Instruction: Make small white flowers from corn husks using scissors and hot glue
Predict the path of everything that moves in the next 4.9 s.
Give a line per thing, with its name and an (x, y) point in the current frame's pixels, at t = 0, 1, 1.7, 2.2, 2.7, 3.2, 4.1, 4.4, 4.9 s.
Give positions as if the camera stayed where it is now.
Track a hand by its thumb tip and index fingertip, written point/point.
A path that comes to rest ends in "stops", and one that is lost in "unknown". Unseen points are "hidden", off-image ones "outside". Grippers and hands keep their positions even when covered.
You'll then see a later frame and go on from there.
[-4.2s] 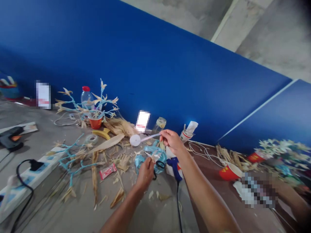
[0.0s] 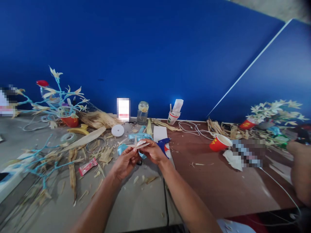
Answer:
white corn husk flower: (139, 146) (138, 144) (138, 145) (140, 147) (140, 146) (139, 146) (136, 142) (131, 139) (128, 138)
left hand: (137, 149)/(134, 153) (138, 148)/(138, 146) (137, 149)/(135, 148) (138, 152)/(139, 150) (138, 152)/(139, 150) (138, 151)/(138, 148) (134, 148)/(133, 146) (131, 145)/(128, 150) (129, 144)/(126, 149)
right hand: (140, 149)/(141, 145) (139, 147)/(138, 147) (139, 147)/(140, 146) (140, 145)/(141, 146) (140, 144)/(140, 145) (140, 143)/(140, 145) (148, 136)/(143, 140) (141, 140)/(140, 142) (148, 149)/(146, 150)

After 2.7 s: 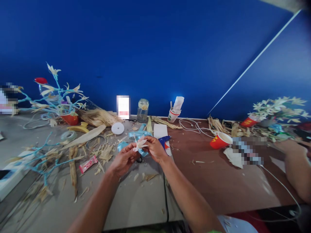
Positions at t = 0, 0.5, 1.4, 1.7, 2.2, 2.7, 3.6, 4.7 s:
white corn husk flower: (139, 144) (139, 144) (136, 140) (130, 137) (128, 135) stops
blue hot glue gun: (164, 141) (164, 141) (164, 141) (164, 141) (164, 141) (162, 144) (159, 142) (140, 154)
left hand: (138, 149)/(139, 147) (138, 149)/(138, 146) (134, 146)/(133, 144) (131, 143)/(128, 147) (129, 142)/(126, 147) stops
right hand: (140, 142)/(140, 143) (140, 141)/(139, 142) (147, 133)/(143, 138) (141, 138)/(140, 140) (148, 147)/(146, 147) (157, 151)/(165, 144) (162, 148)/(162, 143) (141, 162)/(141, 157)

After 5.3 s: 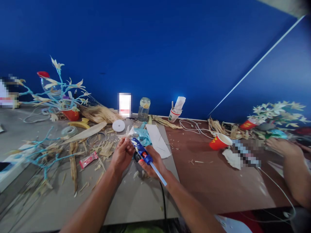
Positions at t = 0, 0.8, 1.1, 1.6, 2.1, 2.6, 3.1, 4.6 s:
right hand: (140, 161)/(141, 156) (140, 162)/(141, 156) (140, 163)/(141, 157) (141, 162)/(142, 156) (141, 162)/(141, 156) (142, 163)/(143, 156) (141, 162)/(143, 158) (148, 159)/(149, 152)

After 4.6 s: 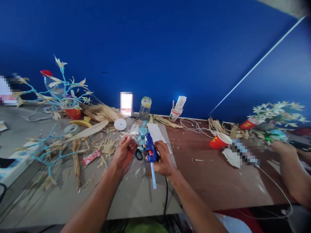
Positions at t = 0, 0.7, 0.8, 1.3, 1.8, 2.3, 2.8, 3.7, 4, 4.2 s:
white corn husk flower: (132, 132) (133, 134) (134, 134) (136, 137) (137, 135) (138, 137) stops
blue hot glue gun: (150, 149) (156, 146) (155, 146) (143, 156) stops
left hand: (132, 137)/(129, 141) (134, 139)/(132, 141) (134, 139)/(132, 141) (136, 140)/(135, 138) (136, 140)/(134, 138) (136, 141)/(135, 139) (136, 141)/(134, 138) (134, 140)/(133, 137) (135, 140)/(134, 138) (135, 141)/(134, 139)
right hand: (149, 156)/(151, 150) (157, 152)/(160, 147) (157, 153)/(159, 148) (149, 141)/(148, 138) (138, 139)/(137, 138) (139, 138)/(138, 138) (137, 139)/(137, 138) (141, 143)/(138, 137) (147, 131)/(139, 133) (140, 133)/(142, 135)

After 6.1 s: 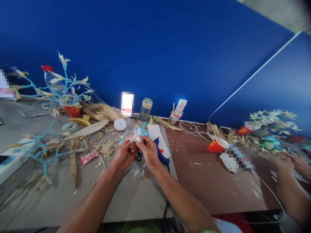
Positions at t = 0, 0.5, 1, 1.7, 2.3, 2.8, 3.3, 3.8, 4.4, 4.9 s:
white corn husk flower: (136, 137) (137, 137) (138, 138) (138, 139) (138, 137) (141, 137) (144, 137) (144, 140) (143, 141) (142, 141)
left hand: (135, 140)/(132, 143) (135, 140)/(134, 138) (135, 141)/(135, 140) (136, 140)/(135, 140) (133, 140)/(133, 140) (138, 143)/(136, 141) (138, 144)/(138, 141) (140, 144)/(141, 140) (140, 143)/(141, 143) (140, 143)/(139, 141)
right hand: (137, 142)/(137, 141) (138, 141)/(138, 142) (139, 143)/(140, 144) (139, 144)/(138, 146) (139, 145)/(135, 146) (139, 142)/(140, 142) (141, 141)/(140, 142) (143, 142)/(143, 143) (141, 142)/(142, 145) (154, 138)/(146, 140)

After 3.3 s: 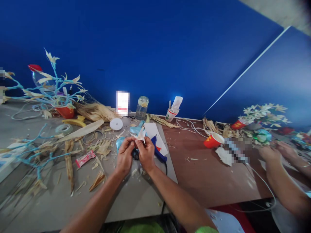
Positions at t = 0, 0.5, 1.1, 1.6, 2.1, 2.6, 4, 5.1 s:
white corn husk flower: (140, 136) (140, 139) (139, 140) (138, 140) (138, 142) (137, 142) (129, 142) (131, 141)
right hand: (137, 140)/(137, 141) (139, 141)/(140, 142) (138, 141)/(139, 144) (150, 136)/(142, 139) (145, 138)/(146, 142) (145, 136)/(144, 143) (138, 143)/(138, 146) (135, 144)/(136, 147)

